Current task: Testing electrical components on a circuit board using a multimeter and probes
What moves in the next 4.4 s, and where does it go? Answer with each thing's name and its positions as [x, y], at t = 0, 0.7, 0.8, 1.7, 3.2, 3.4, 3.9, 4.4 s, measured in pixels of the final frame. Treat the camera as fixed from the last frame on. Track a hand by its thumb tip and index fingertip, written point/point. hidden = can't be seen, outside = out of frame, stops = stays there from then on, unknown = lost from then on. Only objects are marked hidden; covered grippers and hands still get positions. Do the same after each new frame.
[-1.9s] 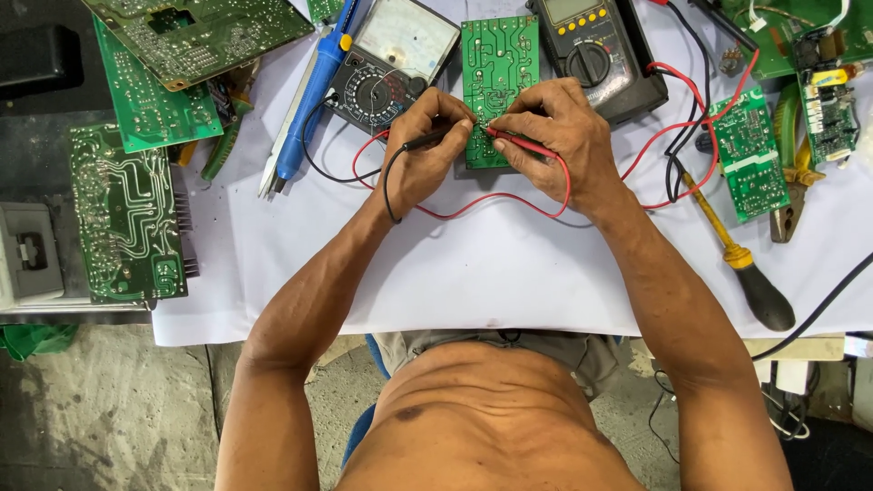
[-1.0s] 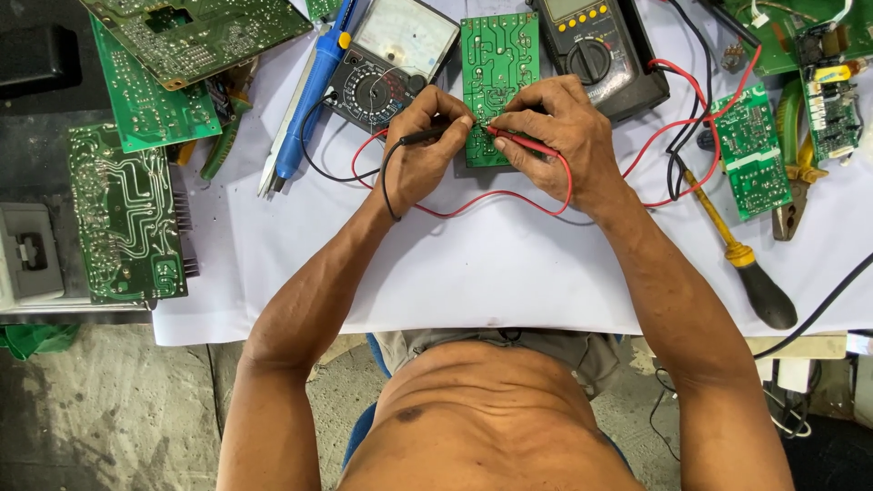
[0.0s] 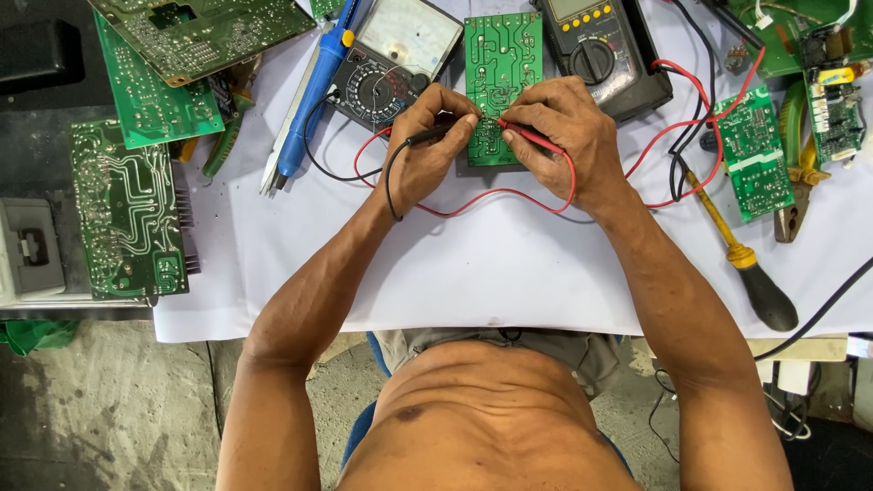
left hand: [471, 117]/[471, 119] [475, 127]/[471, 132] [476, 128]/[469, 134] [472, 135]/[466, 139] [470, 120]/[467, 126] stops
right hand: [503, 131]/[505, 118] [505, 144]/[504, 135] [504, 142]/[505, 134] [505, 149]/[504, 138] [502, 139]/[504, 129] [504, 137]/[505, 129] [500, 135]/[503, 123] [499, 131]/[505, 118]

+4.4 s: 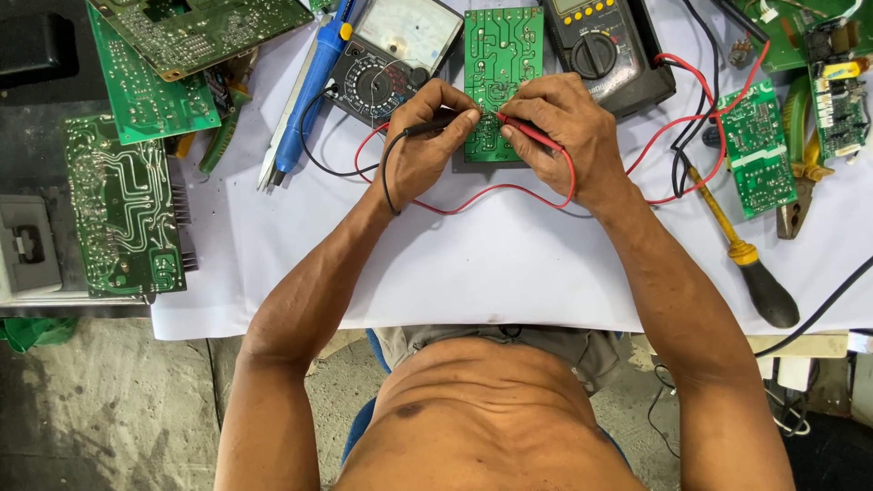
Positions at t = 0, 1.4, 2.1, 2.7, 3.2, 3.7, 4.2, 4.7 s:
black test probe with black lead: [435, 124] [441, 131] [441, 130] [442, 130] [444, 134] stops
red test probe with red lead: [531, 132] [538, 132] [543, 138] [547, 132] [546, 132] [550, 133] stops
left hand: [475, 113]/[470, 116] [483, 118]/[480, 123] [483, 121]/[477, 126] [483, 117]/[480, 121] [486, 122]/[483, 123] [487, 124]/[486, 128] stops
right hand: [500, 126]/[506, 113] [508, 126]/[509, 114] [511, 136]/[510, 127] [516, 128]/[516, 118] stops

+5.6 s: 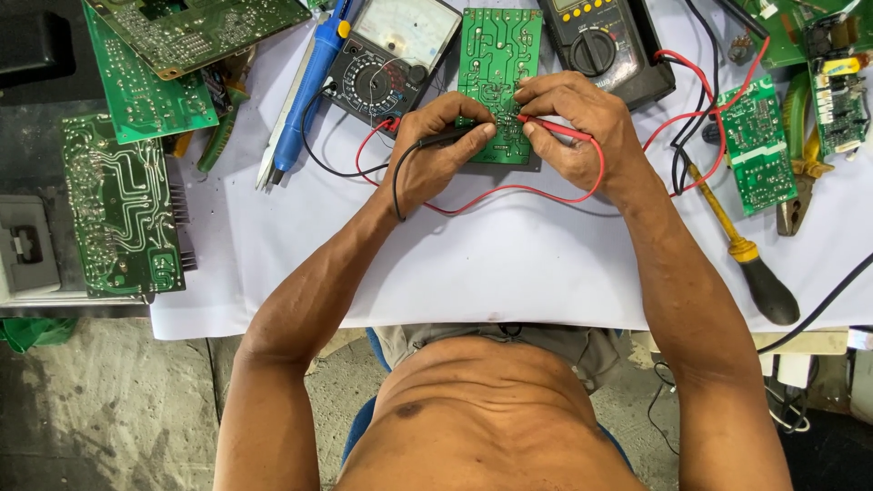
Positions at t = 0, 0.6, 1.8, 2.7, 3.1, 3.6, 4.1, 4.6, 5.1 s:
red test probe with red lead: [555, 127] [552, 127] [531, 128] [527, 125] [528, 123] [532, 122] [531, 119] [536, 118] [533, 129]
left hand: [493, 127]/[490, 128] [491, 124]/[491, 124] [484, 112]/[484, 110] [487, 106]/[487, 106] [486, 106]/[486, 105] [485, 106]/[485, 102] [485, 103]/[485, 97] [487, 107]/[487, 102] [490, 112]/[490, 96]
right hand: [525, 123]/[522, 116] [521, 123]/[519, 115] [504, 118]/[508, 104] [508, 111]/[512, 95] stops

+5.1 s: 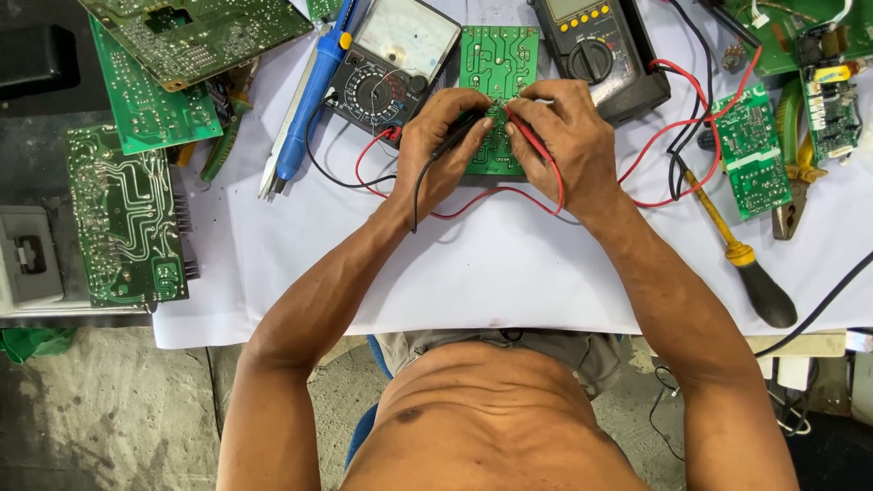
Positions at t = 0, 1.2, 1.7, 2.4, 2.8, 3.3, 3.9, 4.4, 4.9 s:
black test probe with black lead: [456, 134] [436, 137] [437, 137] [444, 136] [440, 137] [442, 140] [451, 147] [458, 158] [441, 143]
red test probe with red lead: [531, 138] [427, 118] [431, 118] [439, 118] [437, 120] [441, 130] [479, 137] [484, 144] [456, 125]
long black test probe with red lead: [727, 20] [727, 20] [727, 20] [727, 20] [710, 5] [597, 126] [532, 86] [553, 76] [567, 114]
left hand: [489, 122]/[488, 106] [466, 106]/[478, 109] [471, 107]/[480, 111] [474, 105]/[486, 112] [472, 107]/[483, 114] [477, 109]/[488, 91] [487, 120]/[489, 122] [492, 128]/[493, 134] [471, 108]/[488, 116]
right hand: [510, 118]/[512, 105] [488, 147]/[514, 105] [552, 97]/[559, 90] [718, 45]/[714, 37] [754, 47]/[765, 35] [634, 177]/[606, 185] [528, 121]/[541, 103] [508, 118]/[504, 121] [534, 142]/[533, 137]

